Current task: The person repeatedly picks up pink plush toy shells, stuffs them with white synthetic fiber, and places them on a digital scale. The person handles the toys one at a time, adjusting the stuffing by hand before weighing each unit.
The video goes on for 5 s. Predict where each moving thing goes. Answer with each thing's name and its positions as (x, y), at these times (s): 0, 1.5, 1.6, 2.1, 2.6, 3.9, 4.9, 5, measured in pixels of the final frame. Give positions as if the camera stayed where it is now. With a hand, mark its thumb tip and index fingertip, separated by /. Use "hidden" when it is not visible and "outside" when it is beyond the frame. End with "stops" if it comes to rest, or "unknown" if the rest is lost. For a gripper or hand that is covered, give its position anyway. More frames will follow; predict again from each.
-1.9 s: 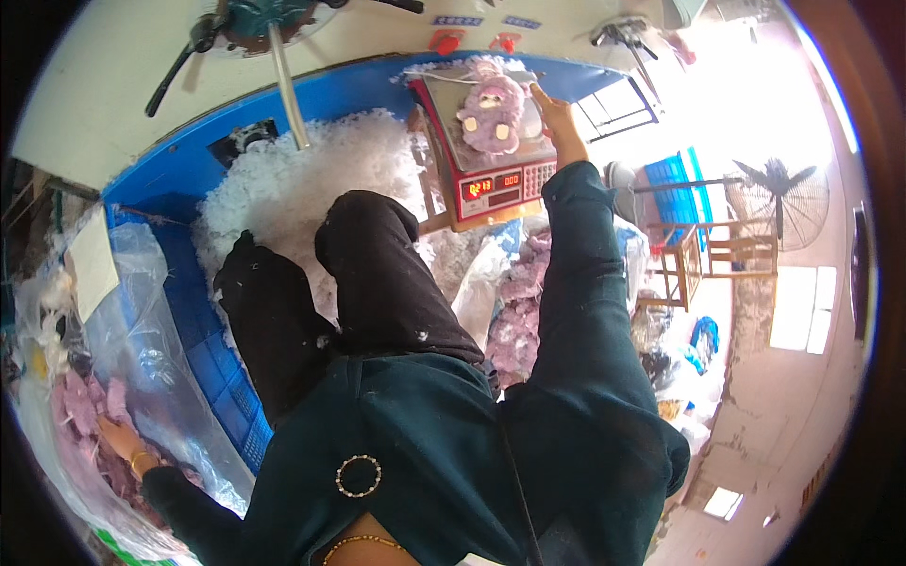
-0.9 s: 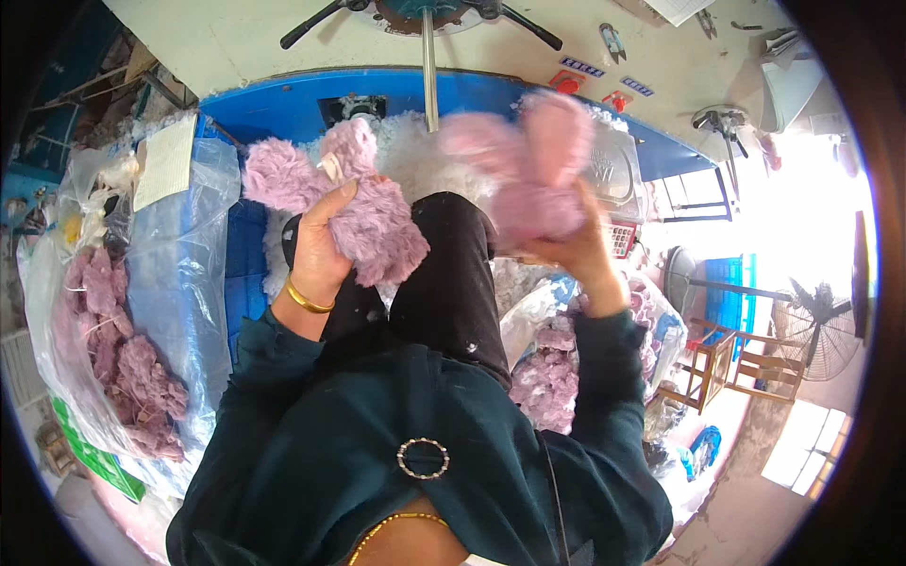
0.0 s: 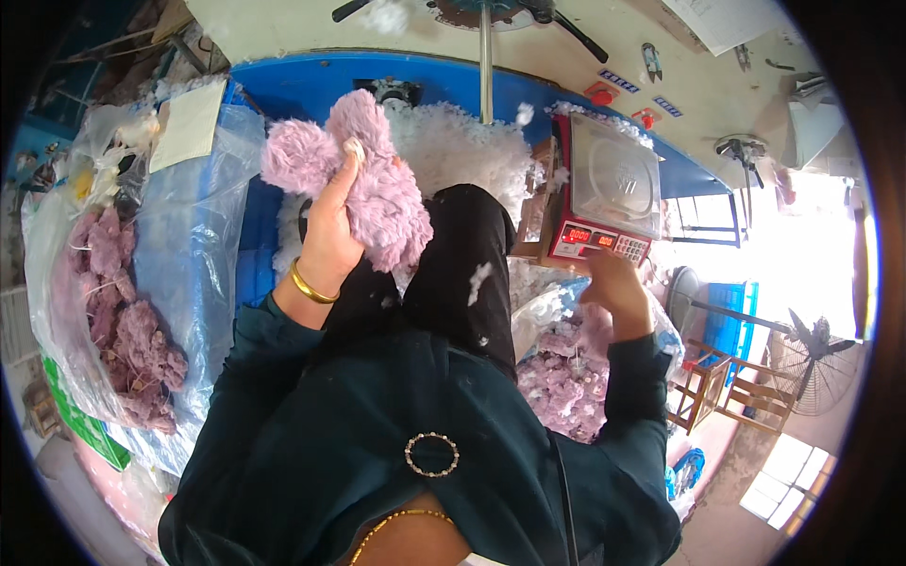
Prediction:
pink plush bunny toy: (361, 184) (448, 226) (458, 224) (481, 95) (470, 100) (466, 124) (464, 75) (463, 83)
left hand: (347, 157)/(377, 139) (423, 215)/(441, 205) (438, 212)/(441, 203) (447, 79)/(471, 68) (444, 93)/(458, 74) (438, 118)/(447, 116) (496, 153)/(460, 127) (486, 171)/(457, 146)
right hand: (582, 289)/(576, 255) (465, 257)/(448, 212) (472, 260)/(448, 216) (479, 113)/(492, 93) (493, 51)/(502, 56) (519, 120)/(490, 114) (475, 71)/(489, 75) (476, 86)/(488, 91)

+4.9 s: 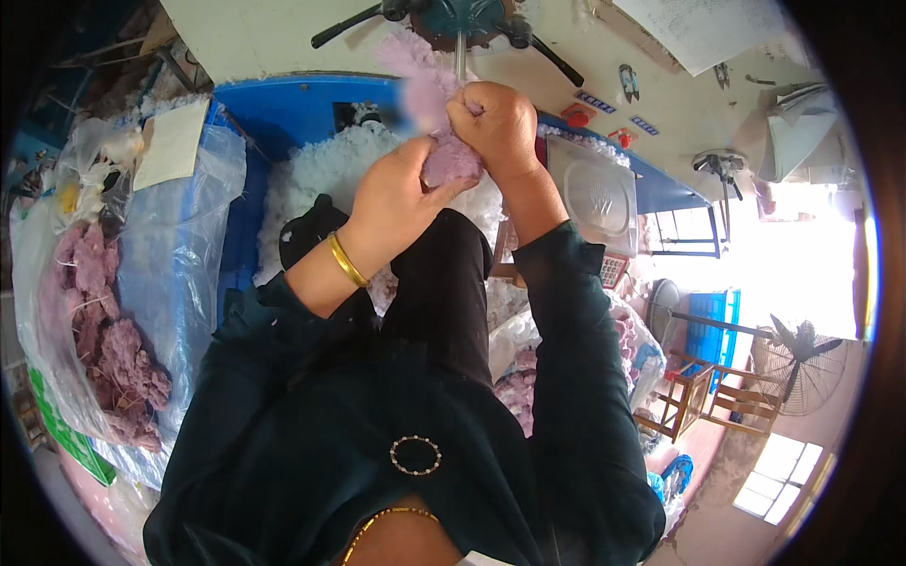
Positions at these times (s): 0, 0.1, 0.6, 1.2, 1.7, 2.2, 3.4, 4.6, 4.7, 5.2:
pink plush bunny toy: (433, 113) (433, 121) (435, 108) (433, 120) (437, 128) (434, 107) (449, 140) (440, 115) (443, 127) (455, 143)
left hand: (469, 184)/(434, 158) (460, 201)/(432, 177) (438, 127)/(435, 145) (449, 139)/(447, 133) (434, 161)/(444, 148) (463, 179)/(467, 161) (428, 107)/(457, 121) (439, 154)/(451, 140) (447, 159)/(454, 134) (457, 173)/(466, 150)
right hand: (451, 100)/(464, 104) (451, 116)/(463, 120) (453, 72)/(466, 87) (448, 82)/(461, 100) (458, 134)/(479, 149) (457, 129)/(476, 137) (467, 120)/(465, 128) (419, 166)/(446, 114) (420, 178)/(434, 124) (429, 179)/(440, 133)

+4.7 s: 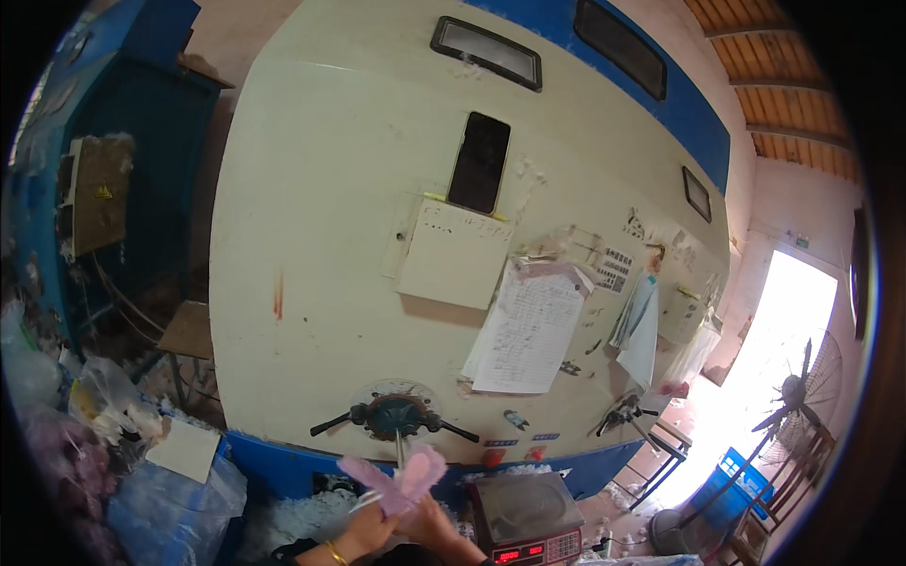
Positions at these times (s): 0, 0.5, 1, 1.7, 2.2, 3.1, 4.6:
pink plush bunny toy: (396, 485) (406, 495) (401, 484) (431, 488) hidden hidden hidden
pink plush bunny toy: hidden hidden hidden hidden hidden (330, 547) (386, 539)
left hand: (402, 504)/(404, 489) (410, 512)/(414, 498) (388, 513)/(389, 496) (403, 551)/(393, 538) unknown
right hand: (386, 518)/(390, 484) (392, 519)/(395, 490) (399, 479)/(399, 466) (435, 505)/(440, 490) (506, 539)/(506, 526) (378, 526)/(380, 519) (387, 559)/(375, 540)

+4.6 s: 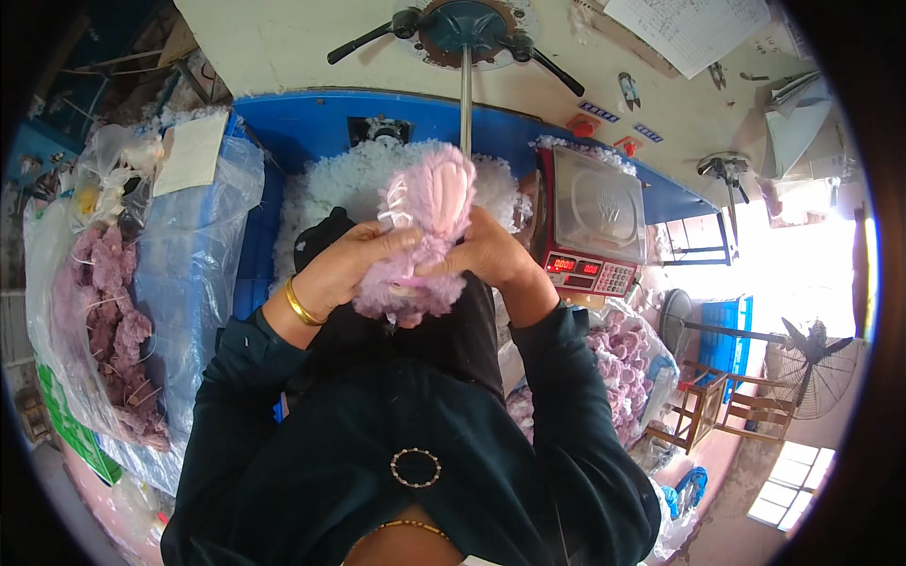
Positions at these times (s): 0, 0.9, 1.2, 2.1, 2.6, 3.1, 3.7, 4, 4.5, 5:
pink plush bunny toy: (420, 238) (465, 191) (452, 141) (487, 144) (474, 130) (448, 183) (449, 111) (445, 118) (445, 119) (437, 134)
left hand: (404, 227)/(425, 235) (433, 193)/(440, 175) (431, 133)/(438, 123) (445, 174)/(441, 155) (467, 182)/(439, 151) (416, 155)/(431, 152) (438, 134)/(450, 140) (465, 186)/(440, 169) (435, 113)/(439, 135) (453, 159)/(443, 151)
right hand: (419, 267)/(408, 229) (465, 223)/(471, 196) (466, 168)/(477, 162) (467, 143)/(480, 124) (474, 83)/(487, 77) (481, 196)/(446, 182) (455, 98)/(475, 104) (456, 108)/(477, 117) (451, 72)/(466, 81) (450, 99)/(463, 115)

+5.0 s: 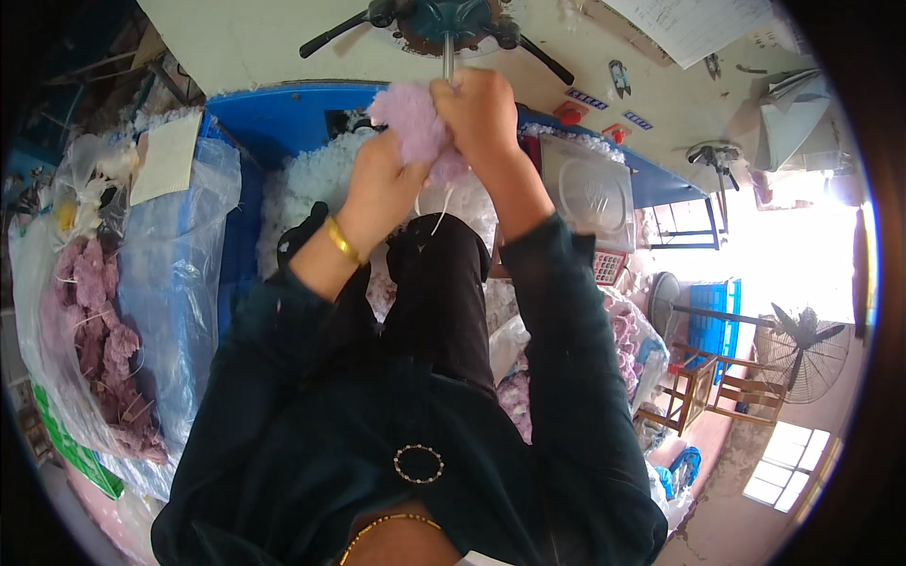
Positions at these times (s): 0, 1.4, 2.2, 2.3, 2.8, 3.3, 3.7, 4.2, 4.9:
pink plush bunny toy: (420, 130) (424, 127) (429, 138) (431, 150) (459, 134) (425, 115) (455, 126) (464, 103) (495, 182)
left hand: (438, 155)/(426, 145) (438, 202)/(442, 165) (407, 174)/(420, 151) (390, 163)/(415, 154) (461, 123)/(476, 121) (471, 165)/(455, 122) (479, 191)/(456, 124) (482, 168)/(455, 114) (160, 310)/(140, 302)
right hand: (433, 90)/(448, 107) (443, 149)/(464, 163) (448, 138)/(468, 157) (453, 143)/(473, 160) (490, 133)/(490, 96) (447, 174)/(456, 111) (429, 195)/(457, 134) (447, 177)/(478, 112) (476, 233)/(512, 176)

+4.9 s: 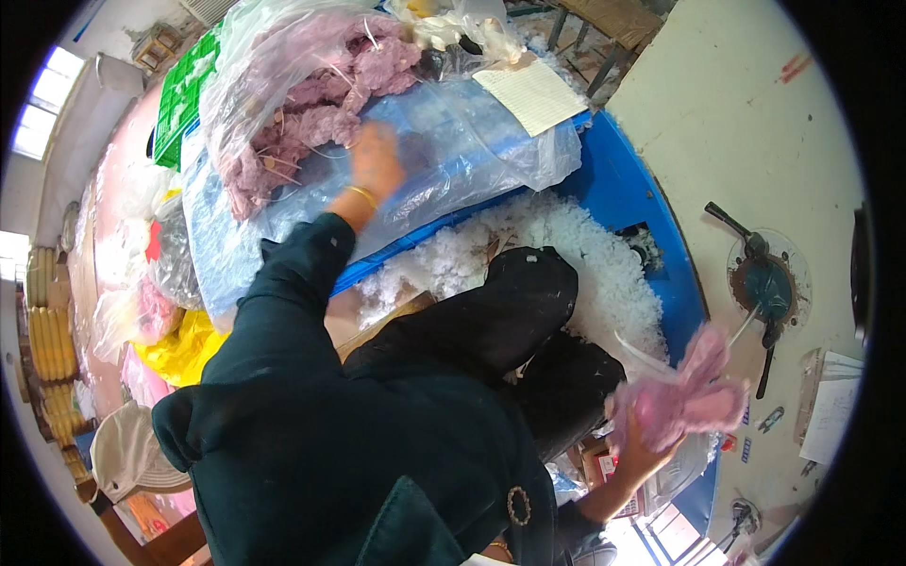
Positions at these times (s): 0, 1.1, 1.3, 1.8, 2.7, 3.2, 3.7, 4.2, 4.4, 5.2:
pink plush bunny toy: (323, 125) (629, 345) (635, 339) (577, 370) (683, 320) (672, 346) (699, 342) (676, 350) (642, 344) (701, 306)
left hand: (397, 157)/(392, 131) (629, 393)/(645, 380) (645, 377)/(656, 373) (631, 389)/(644, 379) (713, 315)/(712, 320) (674, 355)/(686, 339) (681, 366)/(701, 337) (661, 370)/(675, 345) (678, 329)/(684, 333) (687, 372)/(685, 350)
right hand: (637, 411)/(683, 406) (654, 385)/(673, 358) (648, 402)/(654, 364) (624, 405)/(636, 386) (734, 321)/(741, 321) (709, 358)/(709, 362) (756, 317)/(758, 315) (717, 350)/(717, 344) (695, 392)/(680, 366) (729, 320)/(726, 330)

